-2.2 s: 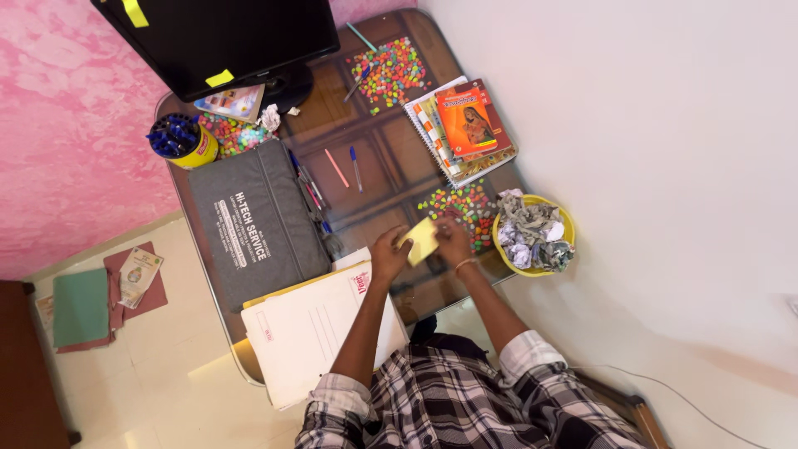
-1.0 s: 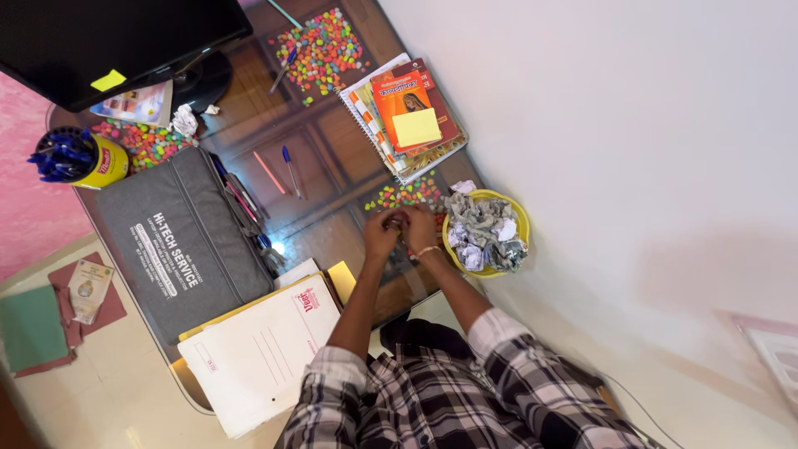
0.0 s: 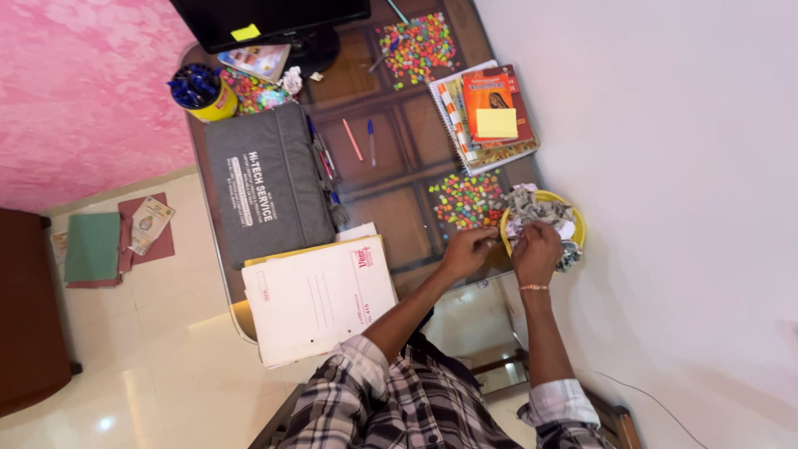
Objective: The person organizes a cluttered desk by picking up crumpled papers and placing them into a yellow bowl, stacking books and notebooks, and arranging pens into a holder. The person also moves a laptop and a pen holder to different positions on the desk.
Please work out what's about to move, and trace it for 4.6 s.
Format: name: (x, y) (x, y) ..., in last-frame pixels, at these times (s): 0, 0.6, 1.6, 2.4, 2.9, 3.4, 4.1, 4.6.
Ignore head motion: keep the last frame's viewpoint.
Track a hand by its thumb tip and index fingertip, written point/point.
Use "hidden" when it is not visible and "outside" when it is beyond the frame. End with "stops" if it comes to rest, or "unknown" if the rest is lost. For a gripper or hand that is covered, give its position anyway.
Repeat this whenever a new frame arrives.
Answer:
teal pen: (398, 11) (398, 11) (398, 11) (396, 27) (394, 89) (364, 219) (222, 231) (140, 98)
blue-capped ballpoint pen: (384, 55) (384, 55) (384, 55) (392, 70) (386, 111) (306, 194) (173, 246) (112, 127)
left hand: (490, 243)/(496, 229) (295, 256)/(293, 238) (344, 134)/(345, 112) (388, 84)/(386, 81) (375, 119)/(379, 112) (300, 211)/(303, 205) (156, 250)/(152, 240) (88, 122)/(85, 115)
right hand: (527, 236)/(522, 228) (339, 265)/(336, 255) (396, 100)/(395, 80) (410, 71)/(404, 41) (404, 109)/(403, 104) (361, 229)/(366, 213) (211, 237)/(216, 226) (128, 97)/(133, 87)

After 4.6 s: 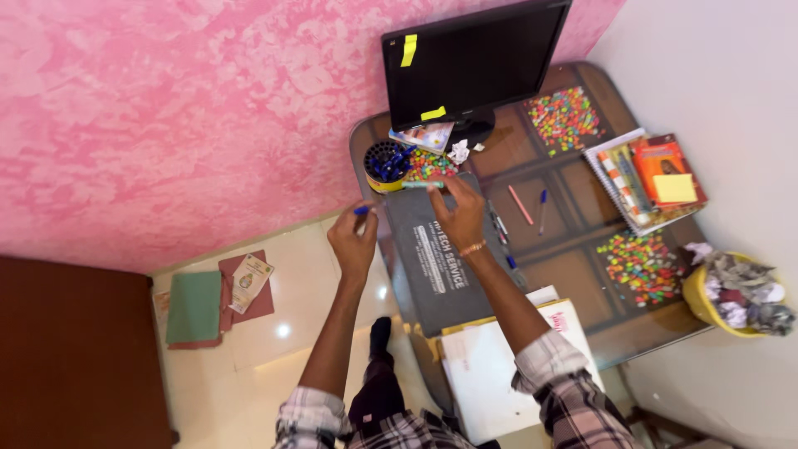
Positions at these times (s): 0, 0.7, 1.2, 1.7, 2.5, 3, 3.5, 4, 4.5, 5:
teal pen: (424, 185) (374, 139) (600, 225) stops
blue-capped ballpoint pen: (367, 208) (356, 154) hidden hidden hidden hidden hidden hidden hidden hidden
black monitor: (471, 65) (471, 65) (471, 65) (471, 65) (471, 65) (466, 51) (492, 36) (517, 21) (553, 15) outside
left hand: (370, 207)/(368, 200) (360, 149)/(358, 141) (362, 156)/(355, 135) (409, 251)/(408, 235) (396, 121)/(372, 85) (392, 93)/(386, 79) (419, 70)/(414, 58) (447, 45)/(441, 35) (497, 36)/(495, 21) (502, 27)/(497, 13)
right hand: (429, 185)/(432, 176) (383, 154)/(386, 145) (403, 162)/(406, 151) (472, 246)/(474, 239) (529, 123)/(552, 88) (528, 74)/(554, 38) (559, 38)/(577, 17) (567, 18)/outside (575, 12)/outside (546, 20)/outside

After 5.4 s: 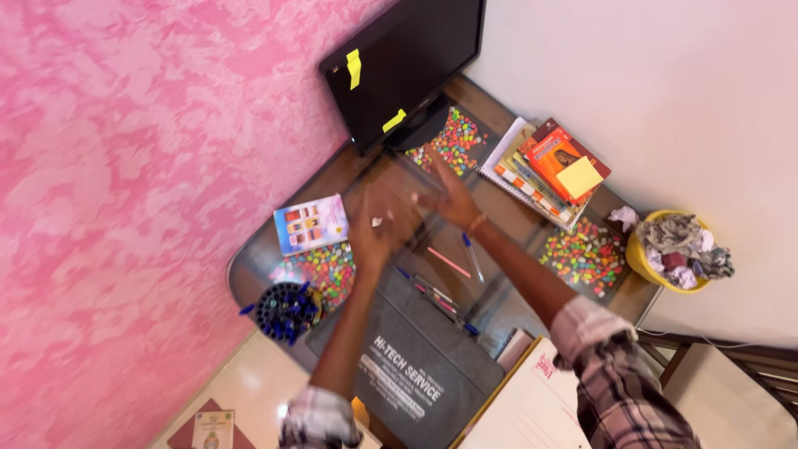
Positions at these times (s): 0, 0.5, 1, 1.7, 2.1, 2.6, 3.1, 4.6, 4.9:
yellow pen holder with blue pens: (287, 312) (287, 312) (287, 312) (292, 316) (355, 281) (520, 329) (525, 346) (511, 318) (511, 318)
small pink and blue book: (312, 224) (312, 224) (312, 224) (312, 224) (312, 224) (312, 224) (312, 224) (316, 238) (363, 250)
left hand: (390, 214)/(363, 191) (402, 421)/(387, 398) (337, 408)/(303, 387) (295, 351)/(254, 311) (346, 317)/(319, 270) (503, 364)/(496, 311) (504, 384)/(498, 329) (290, 242)/(290, 250) (312, 259)/(331, 257)
right hand: (412, 199)/(429, 146) (415, 416)/(415, 377) (379, 393)/(376, 354) (315, 336)/(316, 281) (369, 308)/(387, 252) (532, 355)/(556, 307) (540, 367)/(561, 322) (353, 262)/(343, 225) (422, 255)/(409, 240)

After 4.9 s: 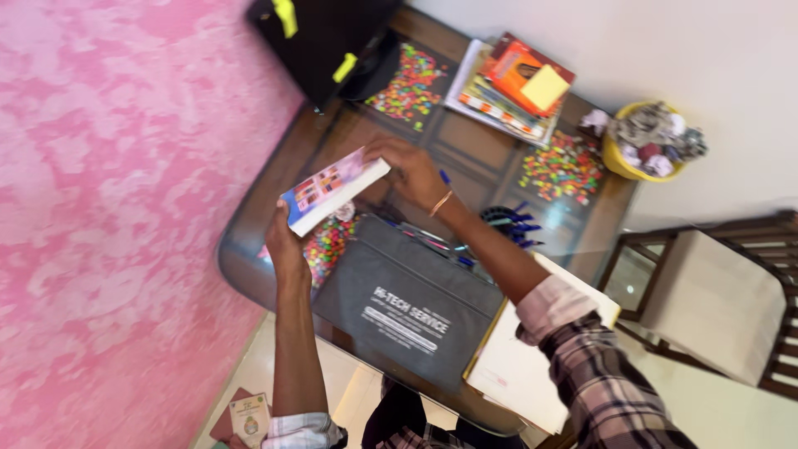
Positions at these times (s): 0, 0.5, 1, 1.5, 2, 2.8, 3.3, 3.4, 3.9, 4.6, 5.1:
small pink and blue book: (334, 190) (514, 82) (519, 64) (529, 50) (524, 60) stops
crumpled white paper ball: (344, 211) (344, 211) (344, 211) (344, 211) (335, 208) (385, 219) (573, 257) (609, 254) (681, 144) (674, 110) (674, 110)
left hand: (281, 206)/(302, 201) (474, 103)/(470, 92) (517, 80)/(505, 74) (487, 146)/(475, 130) (347, 228)/(324, 218) (391, 244)/(374, 223) (565, 286)/(562, 256) (601, 286)/(601, 253) (673, 189)/(671, 150) (614, 239)/(606, 210) (409, 300)/(394, 286)
right hand: (388, 173)/(369, 159) (561, 85)/(554, 86) (560, 63)/(554, 68) (564, 70)/(570, 53) (384, 215)/(374, 189) (404, 248)/(392, 217) (583, 287)/(589, 256) (618, 286)/(624, 256) (696, 177)/(707, 146) (652, 220)/(652, 197) (468, 265)/(458, 251)

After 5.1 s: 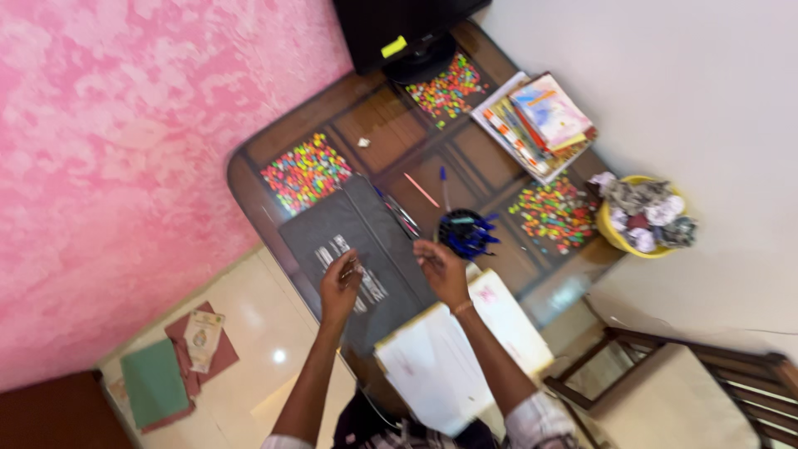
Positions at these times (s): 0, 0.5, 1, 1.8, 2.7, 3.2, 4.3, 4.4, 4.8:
tiny white paper scrap: (364, 142) (364, 142) (382, 154) (671, 232) hidden hidden hidden hidden hidden
salmon pink pen: (421, 190) (421, 190) (421, 190) (421, 190) (421, 190) (421, 190) (437, 195) (468, 203) (508, 216)
blue-capped ballpoint pen: (445, 186) (445, 186) (445, 186) (445, 186) (445, 186) (445, 186) (510, 179) (514, 191) (500, 204)
left hand: (360, 266)/(353, 249) (368, 162)/(362, 142) (375, 163)/(376, 143) (645, 256)/(661, 225) (510, 289)/(513, 266) (424, 243)/(419, 227) (430, 198)/(426, 194) (457, 206)/(452, 202) (477, 215)/(473, 210)
right hand: (423, 259)/(419, 243) (385, 162)/(383, 143) (383, 161)/(379, 146) (674, 246)/(674, 232) (565, 295)/(564, 280) (473, 186)/(474, 175) (510, 178)/(514, 152) (511, 195)/(512, 172) (503, 201)/(504, 192)

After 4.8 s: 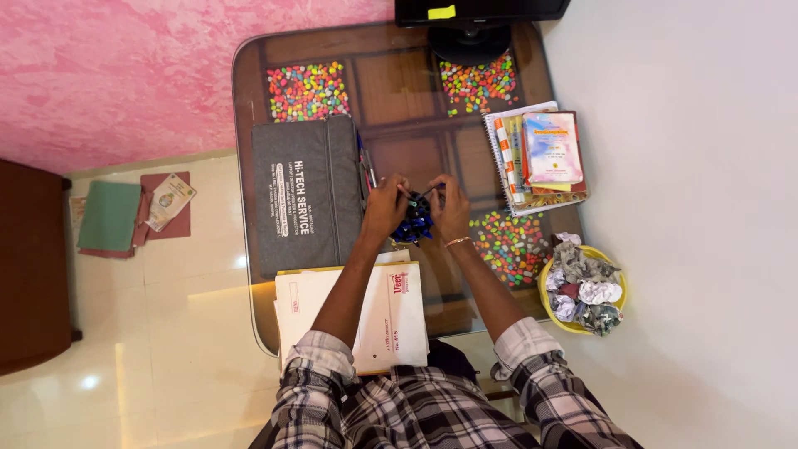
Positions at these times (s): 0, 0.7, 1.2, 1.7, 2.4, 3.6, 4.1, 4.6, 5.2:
yellow pen holder with blue pens: (413, 220) (413, 220) (410, 215) (467, 218) stops
salmon pink pen: (405, 193) (410, 193) (438, 184) stops
blue-capped ballpoint pen: hidden hidden hidden hidden hidden (365, 212) (413, 246) (444, 231) (452, 230)
grey ballpoint pen: hidden hidden hidden hidden hidden (399, 214) (462, 237) (480, 243) (497, 239)
pink pen with blue cap: hidden hidden (367, 165) (367, 165) (359, 160) (384, 193) stops
left hand: (404, 191)/(402, 184) (406, 189)/(404, 183) (383, 214)/(368, 196) (437, 238)/(435, 210) (378, 206)/(358, 181) (367, 223)/(363, 219) (404, 251)/(411, 233) (450, 234)/(451, 225) (457, 230)/(457, 220)
right hand: (434, 190)/(436, 181) (434, 194)/(435, 190) (440, 209)/(439, 196) (503, 211)/(502, 197) (370, 183)/(364, 159) (393, 226)/(401, 218) (458, 238)/(492, 208) (483, 248)/(485, 236) (494, 256)/(501, 240)

